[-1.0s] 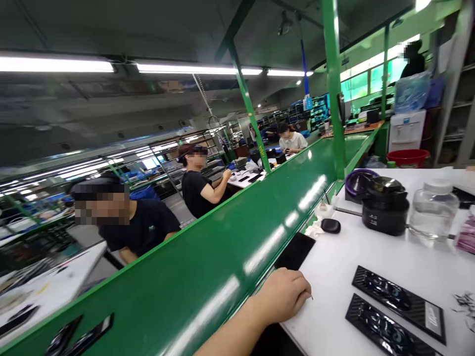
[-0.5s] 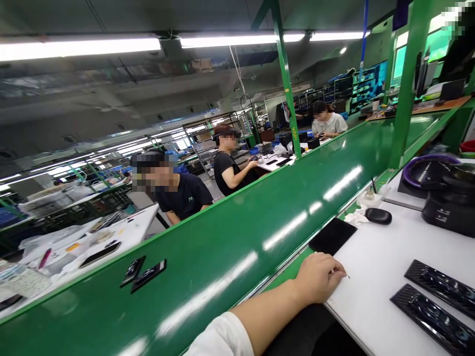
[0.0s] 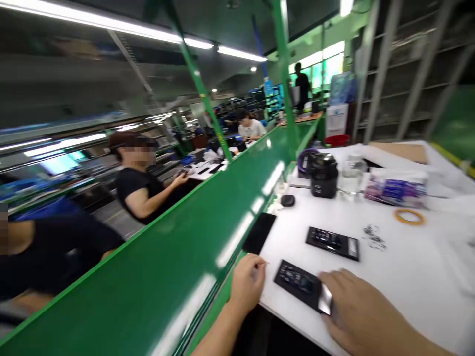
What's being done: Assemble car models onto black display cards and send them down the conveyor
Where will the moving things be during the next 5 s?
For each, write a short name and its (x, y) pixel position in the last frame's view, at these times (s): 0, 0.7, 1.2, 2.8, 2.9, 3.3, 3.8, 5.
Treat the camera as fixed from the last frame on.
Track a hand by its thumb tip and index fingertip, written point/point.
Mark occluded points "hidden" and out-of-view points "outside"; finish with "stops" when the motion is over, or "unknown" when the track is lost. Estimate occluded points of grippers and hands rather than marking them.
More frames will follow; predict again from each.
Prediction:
black display card with black model car: (315, 265) (292, 260) (291, 260) (290, 272) (293, 269) (287, 268) (287, 266) (291, 266)
left hand: (261, 262)/(266, 266) (286, 258)/(291, 260) (286, 259)/(291, 262) (287, 269)/(284, 246) (285, 269)/(283, 247) (280, 263)/(280, 245) (280, 261)/(279, 243) (285, 267)/(280, 243)

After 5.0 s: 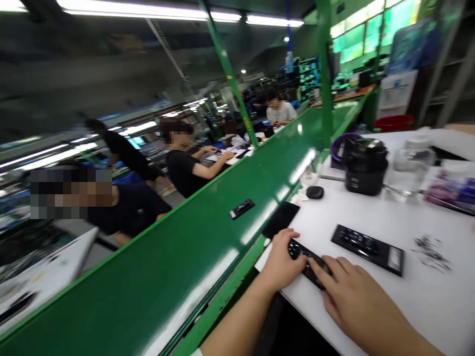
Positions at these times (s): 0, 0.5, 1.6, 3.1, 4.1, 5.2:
black display card with black model car: (307, 263) (307, 266) (308, 268) (304, 257) (299, 250) (300, 260)
left hand: (301, 262)/(298, 237) (305, 265)/(295, 236) (307, 266)/(294, 235) (300, 249)/(292, 227) (293, 246)/(289, 226) (299, 259)/(293, 234)
right hand: (328, 290)/(308, 264) (329, 289)/(311, 268) (326, 288)/(310, 268) (323, 286)/(307, 258) (308, 257)/(305, 254) (328, 286)/(306, 264)

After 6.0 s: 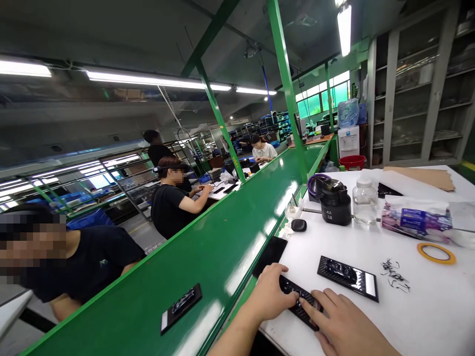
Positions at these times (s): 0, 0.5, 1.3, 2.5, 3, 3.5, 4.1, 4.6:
black display card with black model car: (297, 299) (297, 299) (297, 298) (304, 308) (304, 307) (304, 306) (299, 302) (298, 298)
left hand: (295, 298)/(289, 272) (293, 298)/(289, 272) (294, 294)/(294, 279) (306, 305)/(291, 270) (306, 305)/(291, 271) (304, 306)/(292, 271) (300, 301)/(289, 272) (294, 295)/(287, 262)

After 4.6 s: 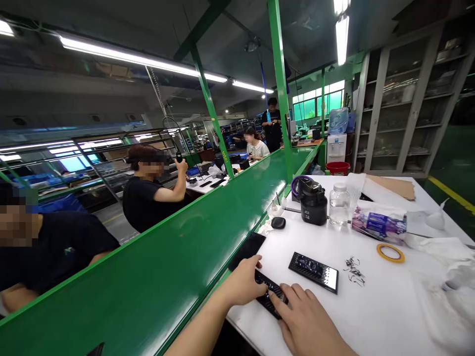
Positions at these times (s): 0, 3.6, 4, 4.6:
black display card with black model car: (267, 292) (283, 306) (282, 304) (284, 301)
left hand: (264, 289)/(262, 259) (282, 333)/(283, 288) (277, 334)/(284, 278) (275, 326)/(285, 277)

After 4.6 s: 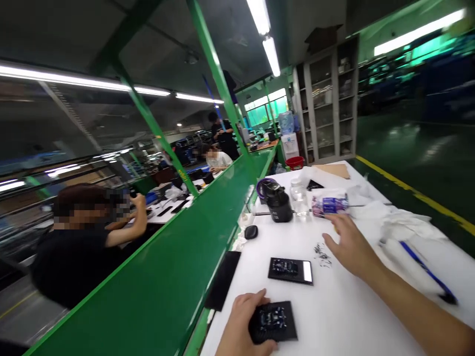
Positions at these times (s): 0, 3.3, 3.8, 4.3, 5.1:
black display card with black model car: (270, 321) (296, 238) (298, 253) (312, 253) (309, 246)
small clear glue syringe: hidden hidden hidden (354, 228) (354, 219)
left hand: outside/(266, 294) (300, 253)/(285, 230) (309, 273)/(304, 232) (315, 271)/(301, 226) (316, 256)/(298, 221)

